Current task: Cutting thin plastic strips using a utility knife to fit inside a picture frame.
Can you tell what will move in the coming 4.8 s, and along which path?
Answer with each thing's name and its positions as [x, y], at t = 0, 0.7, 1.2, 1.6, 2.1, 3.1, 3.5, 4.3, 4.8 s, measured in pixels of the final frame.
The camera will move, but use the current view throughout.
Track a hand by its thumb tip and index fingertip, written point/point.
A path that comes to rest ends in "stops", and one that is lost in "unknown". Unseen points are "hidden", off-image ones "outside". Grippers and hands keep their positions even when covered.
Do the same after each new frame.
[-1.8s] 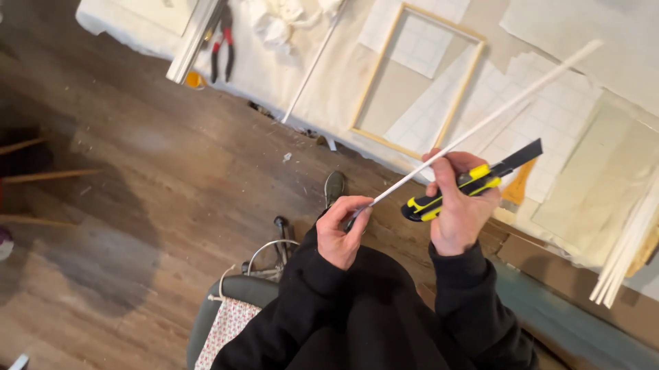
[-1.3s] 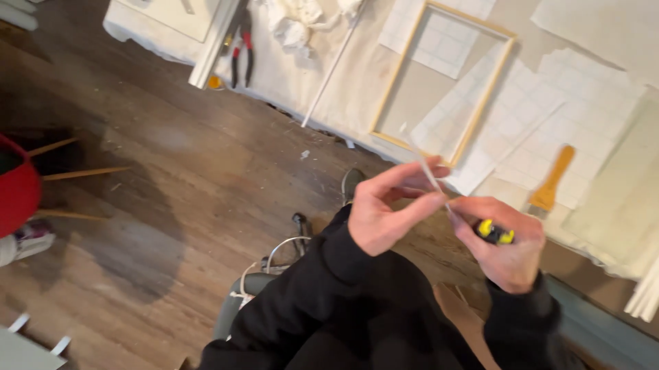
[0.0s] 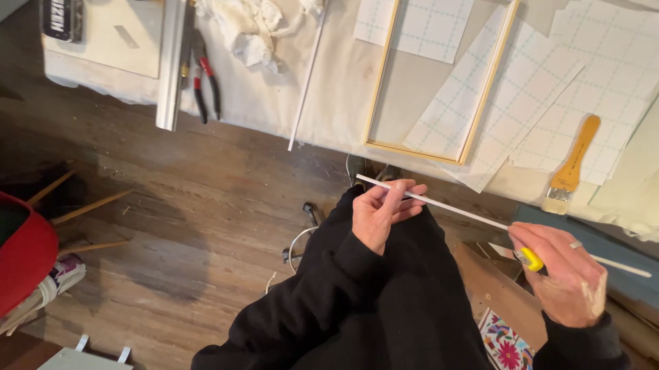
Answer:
yellow and black utility knife: [525, 257] [509, 195] [492, 193] [488, 193] stops
thin white plastic strip: [494, 223] [488, 177] [478, 178] [478, 179] [476, 179] [475, 179] [475, 179] [476, 173] [475, 172]
left hand: [398, 183]/[412, 181] [386, 175]/[382, 170] [371, 156]/[360, 132] [370, 143]/[360, 123] [382, 80]/[377, 65] [380, 78]/[378, 68] [380, 78]/[378, 68] [452, 170]/[458, 160] [452, 173]/[463, 163]
right hand: [515, 244]/[517, 228] [501, 189]/[502, 177] [486, 186]/[486, 177] [483, 191]/[483, 177] [482, 193]/[481, 179] [482, 191]/[481, 178] stops

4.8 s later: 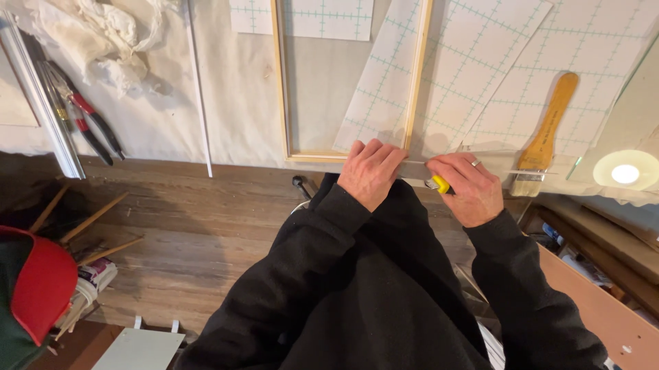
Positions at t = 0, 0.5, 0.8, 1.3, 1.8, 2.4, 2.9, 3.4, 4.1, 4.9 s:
yellow and black utility knife: [439, 184] [436, 184] [454, 201] [420, 207] [413, 205] [411, 201] [410, 202] [409, 201] [408, 201] [431, 170]
thin white plastic strip: [420, 162] [421, 162] [425, 165] [432, 164] [429, 165] [429, 165] [430, 166] [432, 166] [430, 165] [407, 165]
left hand: [396, 168]/[404, 157] [396, 167]/[403, 156] [399, 167]/[404, 157] [397, 167]/[408, 154] [399, 167]/[408, 155] [400, 167]/[409, 155] [401, 167]/[410, 155] [402, 167]/[411, 157] [401, 168]/[410, 157] [385, 171]/[386, 161]
right hand: [439, 181]/[431, 165] [438, 180]/[430, 163] [436, 199]/[452, 180] [411, 217]/[425, 182] [405, 212]/[419, 177] [404, 209]/[417, 174] [405, 210]/[416, 175] [404, 210]/[416, 176] [405, 208]/[417, 174] [427, 176]/[436, 159]

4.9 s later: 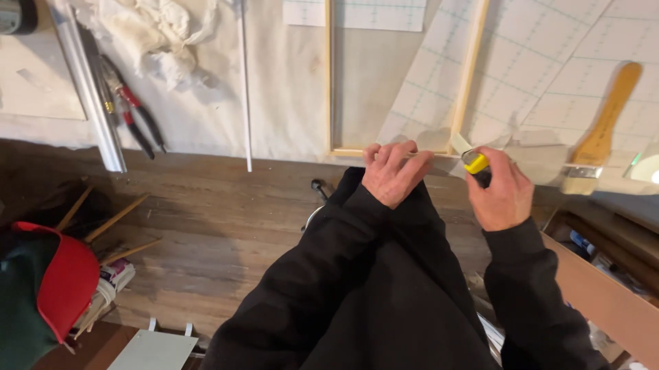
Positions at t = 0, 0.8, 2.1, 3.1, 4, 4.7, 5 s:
yellow and black utility knife: [474, 161] [530, 199] [480, 203] [467, 195] [465, 193] [463, 181] [464, 176]
thin white plastic strip: [449, 156] [469, 174] [482, 160] [478, 160] [480, 162] [484, 163] [489, 161]
left hand: [425, 164]/[427, 152] [359, 157]/[347, 143] [440, 184]/[453, 165] [448, 181]/[462, 164] stops
right hand: [469, 168]/[480, 150] [517, 192]/[536, 185] [473, 206]/[482, 182] [463, 204]/[475, 175] [458, 197]/[468, 188] [457, 190]/[467, 191] [458, 186]/[467, 189]

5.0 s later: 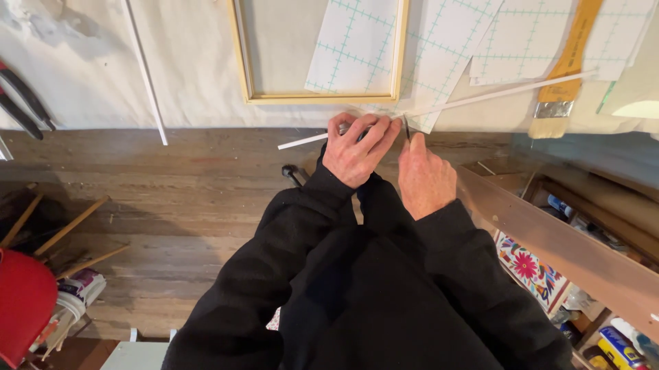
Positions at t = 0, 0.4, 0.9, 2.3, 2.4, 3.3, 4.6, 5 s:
yellow and black utility knife: [408, 136] [408, 134] [408, 134] [407, 134] [407, 134] [404, 129] [438, 184] [409, 258]
thin white plastic strip: [427, 110] [429, 108] [427, 107] [426, 109] [426, 108] [327, 137] [370, 204] [368, 329]
left hand: [382, 143]/[396, 117] [383, 142]/[396, 114] [386, 137]/[402, 114] [386, 143]/[409, 118] [387, 142]/[409, 119] [389, 122]/[390, 113] [375, 168]/[382, 161] [336, 249]/[361, 222]
right hand: [403, 147]/[413, 150] [403, 144]/[412, 146] [401, 144]/[411, 145] [401, 144]/[409, 141] [401, 144]/[409, 140] [401, 144]/[409, 142] [393, 182]/[398, 154] [349, 267]/[344, 236]

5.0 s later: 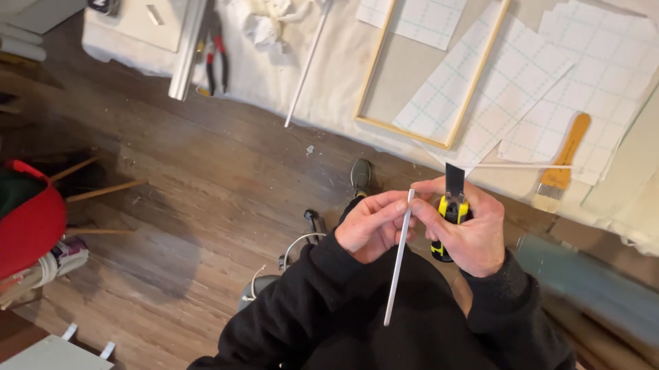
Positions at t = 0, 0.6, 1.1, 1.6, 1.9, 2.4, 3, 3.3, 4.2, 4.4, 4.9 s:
yellow and black utility knife: [451, 210] [410, 302] [264, 249] [200, 211] [208, 186] [207, 160] [233, 173] [220, 186] [309, 196] [364, 185] [388, 165]
thin white plastic strip: [399, 257] [376, 322] [268, 283] [154, 251] [112, 312] [132, 342] [134, 335] [125, 325] [254, 190] [315, 165] [342, 145]
clear adhesive backing film: hidden hidden hidden [179, 230] [200, 215] hidden hidden hidden hidden hidden hidden
left hand: [399, 204]/[419, 196] [359, 262]/[373, 247] [247, 240]/[260, 224] [117, 268]/[120, 260] [76, 337]/[77, 331] [98, 368]/[97, 362] [104, 357]/[103, 352] [100, 339]/[100, 333] [283, 198]/[286, 188] [297, 197]/[303, 176] [314, 188]/[319, 170]
right hand: [414, 203]/[417, 188] [368, 287]/[373, 279] [243, 248]/[237, 238] [190, 220]/[193, 217] [197, 192]/[203, 190] [199, 163]/[205, 162] [230, 178]/[225, 160] [212, 192]/[213, 188] [297, 191]/[295, 183] [351, 177]/[356, 171] [377, 160]/[382, 156]

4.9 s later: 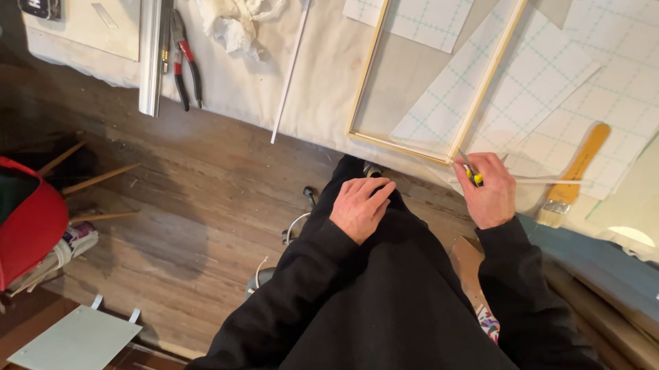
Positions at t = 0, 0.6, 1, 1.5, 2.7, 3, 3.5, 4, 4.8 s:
yellow and black utility knife: [472, 173] [468, 175] [469, 175] [471, 174] [482, 148] [483, 148] [474, 165] stops
left hand: [386, 202]/[393, 183] [403, 177]/[413, 163] [345, 132]/[349, 116] [421, 168]/[433, 162] [424, 169]/[425, 165] [420, 170]/[425, 164] [354, 136]/[350, 125] [353, 123]/[354, 108] [357, 125]/[355, 106]
right hand: [458, 167]/[464, 162] [453, 167]/[457, 161] [454, 167]/[457, 164] [455, 168]/[461, 164] [461, 149]/[477, 151] [459, 150]/[476, 151] [450, 166]/[469, 168] stops

